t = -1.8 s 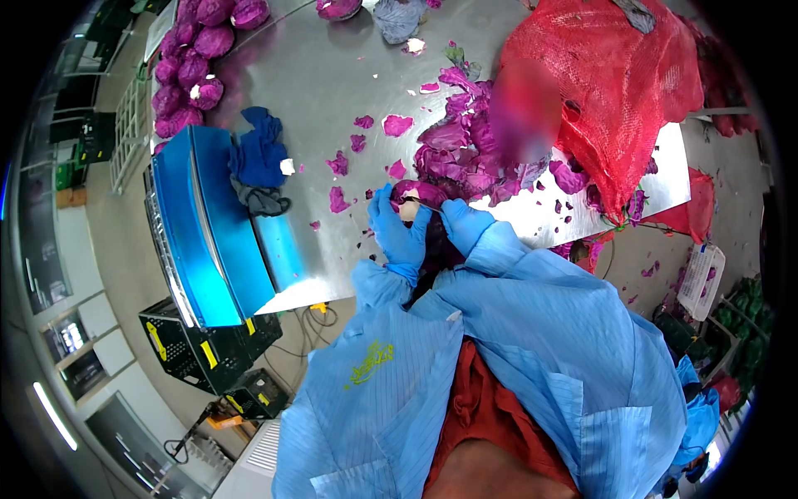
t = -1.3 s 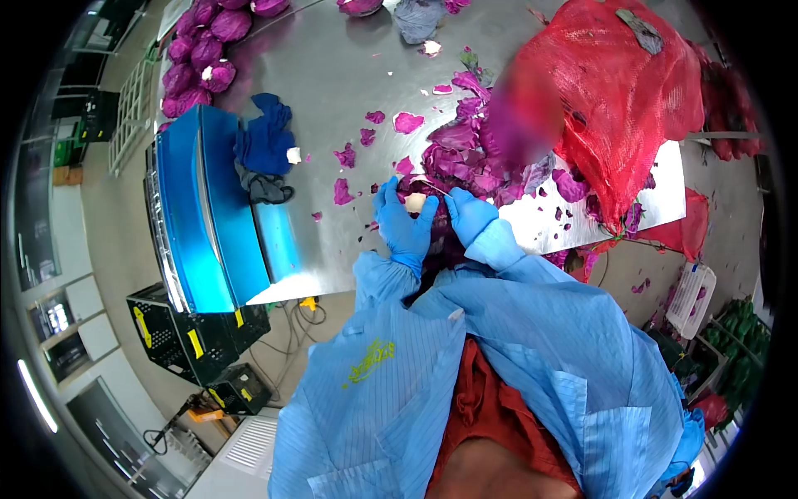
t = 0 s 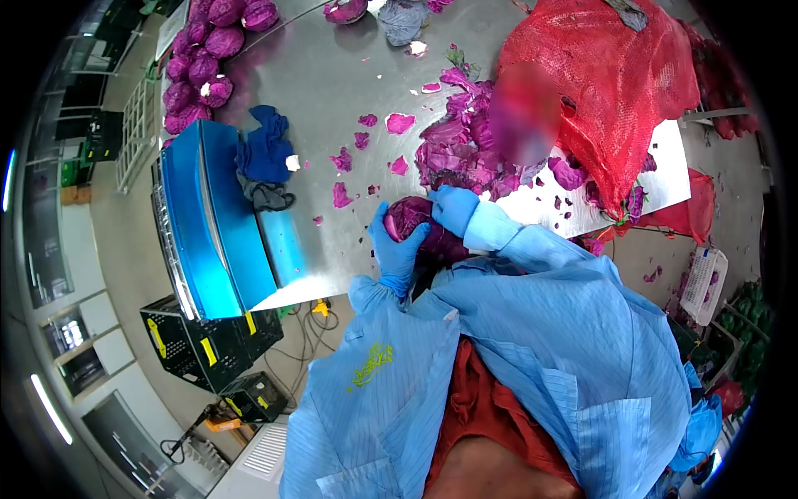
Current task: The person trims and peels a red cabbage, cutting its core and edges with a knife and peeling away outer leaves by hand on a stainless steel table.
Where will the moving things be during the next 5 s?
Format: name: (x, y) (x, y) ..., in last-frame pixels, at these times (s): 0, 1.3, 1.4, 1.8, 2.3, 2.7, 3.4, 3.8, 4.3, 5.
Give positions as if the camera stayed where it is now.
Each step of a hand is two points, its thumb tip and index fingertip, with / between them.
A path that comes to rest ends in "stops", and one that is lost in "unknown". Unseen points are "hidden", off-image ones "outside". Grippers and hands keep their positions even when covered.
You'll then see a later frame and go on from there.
red cabbage head: (410, 222) (408, 246) (409, 247) (400, 245) (416, 256) (426, 254) (434, 259) (437, 259) (437, 254) (411, 233)
small curved knife: (430, 191) (439, 210) (441, 202) (467, 163) (415, 248) (424, 196) (434, 216) (430, 213) (460, 193) (430, 216)
left hand: (425, 226)/(383, 207) (409, 259)/(378, 214) (408, 260)/(377, 214) (372, 254)/(373, 213) (410, 248)/(395, 214) (419, 262)/(404, 212) (438, 283)/(391, 194) (438, 287)/(403, 197) (438, 286)/(404, 200) (374, 223)/(410, 210)
right hand: (431, 207)/(436, 200) (435, 220)/(422, 209) (442, 212)/(429, 206) (464, 181)/(461, 145) (423, 244)/(404, 217) (435, 205)/(434, 195) (428, 237)/(405, 221) (427, 238)/(420, 232) (456, 230)/(456, 227) (429, 235)/(408, 195)

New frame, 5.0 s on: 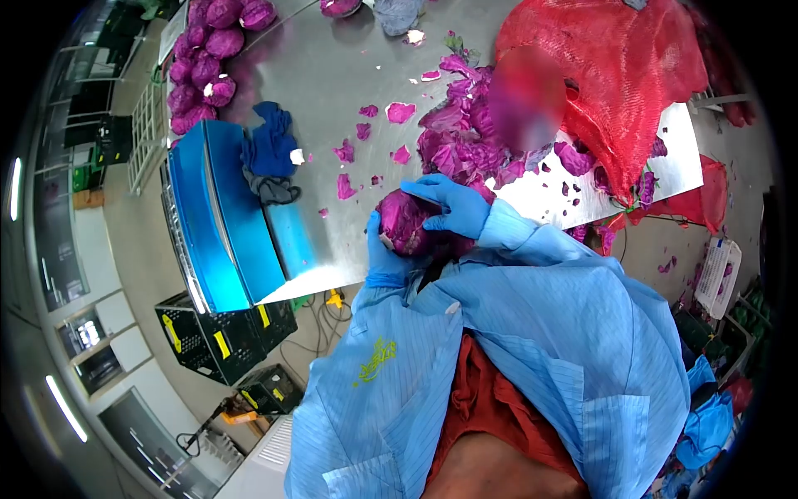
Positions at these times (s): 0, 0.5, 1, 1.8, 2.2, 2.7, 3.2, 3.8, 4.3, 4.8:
red cabbage head: (411, 222) (407, 202) (416, 190) (423, 196) stops
small curved knife: (430, 205) (443, 167) (453, 178) (439, 205) (440, 206) (441, 201) (441, 197) (446, 185) (443, 174) (438, 164)
left hand: (375, 213)/(412, 199) (405, 212)/(377, 187) (431, 212)/(385, 164) (435, 209)/(390, 173) (438, 208)/(395, 175) (436, 201)/(397, 173) (437, 199)/(396, 172) (441, 186)/(398, 169) (439, 191)/(398, 169) (435, 201)/(398, 174)
right hand: (429, 224)/(407, 184) (434, 191)/(425, 172) (442, 190)/(446, 180) (448, 217)/(452, 215) (446, 217)/(449, 214) (447, 209)/(454, 208) (447, 204)/(454, 203) (455, 195)/(461, 194) (455, 184)/(463, 186) (425, 193)/(444, 145)

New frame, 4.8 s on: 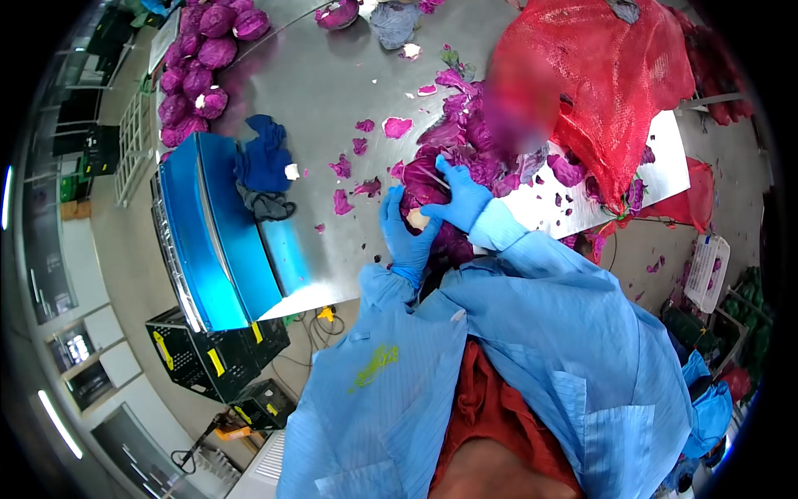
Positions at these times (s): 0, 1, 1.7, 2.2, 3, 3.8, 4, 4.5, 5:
red cabbage head: (424, 208) (407, 238) (405, 248) (406, 251) (405, 257) (391, 257) (396, 259) (413, 265) (417, 262)
small curved knife: (438, 180) (484, 157) (427, 210) (442, 194) (426, 217) (442, 188) (448, 185) (436, 216) (423, 249)
left hand: (435, 216)/(399, 190) (402, 243)/(384, 221) (409, 265)/(376, 223) (393, 271)/(379, 224) (381, 267)/(390, 246) (364, 250)/(375, 226) (366, 262)/(384, 235) (398, 264)/(404, 229) (399, 265)/(398, 234)
right hand: (426, 208)/(443, 161) (470, 174)/(472, 166) (423, 233)/(419, 219) (433, 224)/(435, 214) (426, 234)/(421, 220) (438, 208)/(434, 209) (442, 200)/(443, 166) (423, 255)/(402, 224) (435, 251)/(418, 219)

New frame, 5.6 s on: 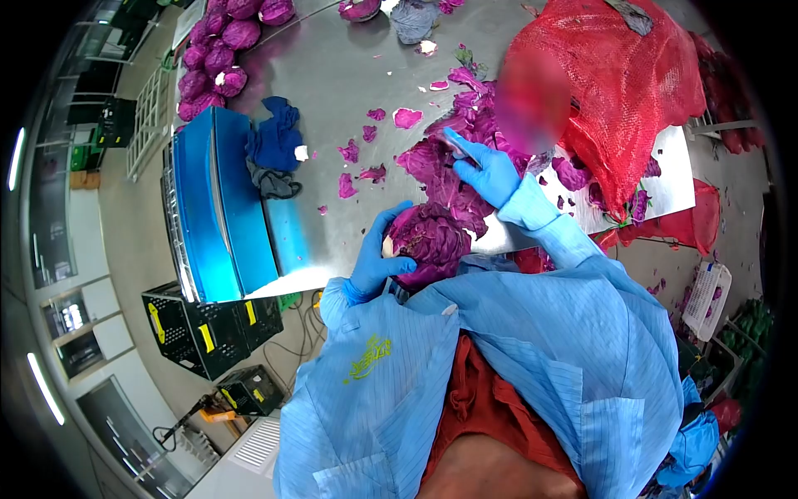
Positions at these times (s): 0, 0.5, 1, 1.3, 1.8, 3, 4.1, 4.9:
red cabbage head: (425, 243) (425, 245) (421, 245) (420, 249) (418, 254) (418, 257) (409, 241) (388, 219)
small curved knife: (460, 152) (450, 194) (458, 158) (447, 199) (443, 222) (439, 194) (438, 215) (453, 196)
left hand: (417, 266)/(408, 207) (418, 267)/(409, 209) (414, 271)/(403, 208) (412, 272)/(403, 217) (414, 280)/(403, 216) (413, 291)/(401, 218) (418, 277)/(387, 208) (402, 237)/(357, 194)
right hand: (457, 169)/(451, 146) (435, 220)/(415, 195) (439, 189)/(428, 148) (429, 225)/(408, 206) (436, 208)/(428, 206) (430, 225)/(422, 217) (431, 230)/(411, 206) (444, 213)/(428, 170)

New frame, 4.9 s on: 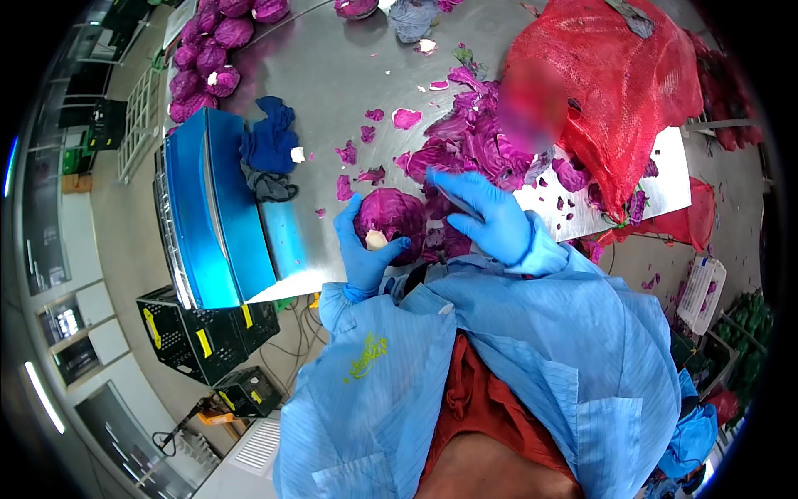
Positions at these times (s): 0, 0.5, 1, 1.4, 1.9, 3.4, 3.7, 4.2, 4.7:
red cabbage head: (391, 225) (397, 220) (394, 218) (395, 220) (393, 218) (377, 221) (367, 228) (394, 209) (415, 217)
small curved knife: (461, 203) (413, 221) (425, 231) (454, 182) (426, 224) (476, 177) (471, 181) (442, 188) (437, 179)
left hand: (406, 243)/(359, 199) (415, 238)/(370, 196) (410, 232)/(360, 195) (392, 231)/(365, 199) (373, 216)/(383, 201) (388, 225)/(387, 204) (358, 223)/(393, 205) (366, 213)/(386, 188) (427, 256)/(360, 180)
right hand: (451, 220)/(436, 177) (411, 238)/(397, 210) (414, 238)/(416, 229) (435, 203)/(429, 192) (417, 244)/(403, 213) (464, 184)/(453, 194) (463, 193)/(449, 199) (423, 209)/(414, 168) (433, 176)/(407, 197)

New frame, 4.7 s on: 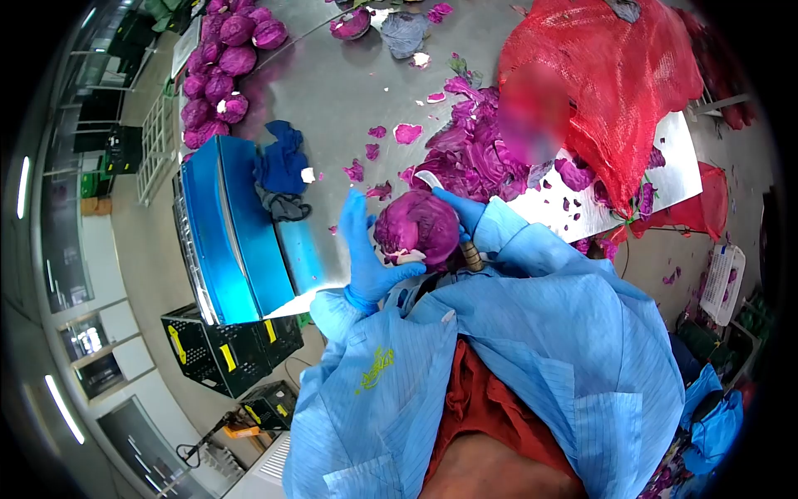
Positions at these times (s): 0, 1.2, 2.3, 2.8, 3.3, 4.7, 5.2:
small curved knife: (438, 191) (427, 222) (430, 222) (430, 216) (427, 207) (408, 204) (406, 213)
left hand: (427, 266)/(359, 198) (420, 226)/(376, 208) (422, 223)/(386, 202) (422, 218)/(385, 200) (418, 208)/(381, 200) (409, 238)/(381, 223) (414, 242)/(382, 223)
right hand: (433, 188)/(411, 210) (433, 233)/(439, 230) (437, 229)/(445, 228) (440, 223)/(446, 223) (439, 215)/(442, 214) (409, 227)/(412, 196) (416, 230)/(417, 206)

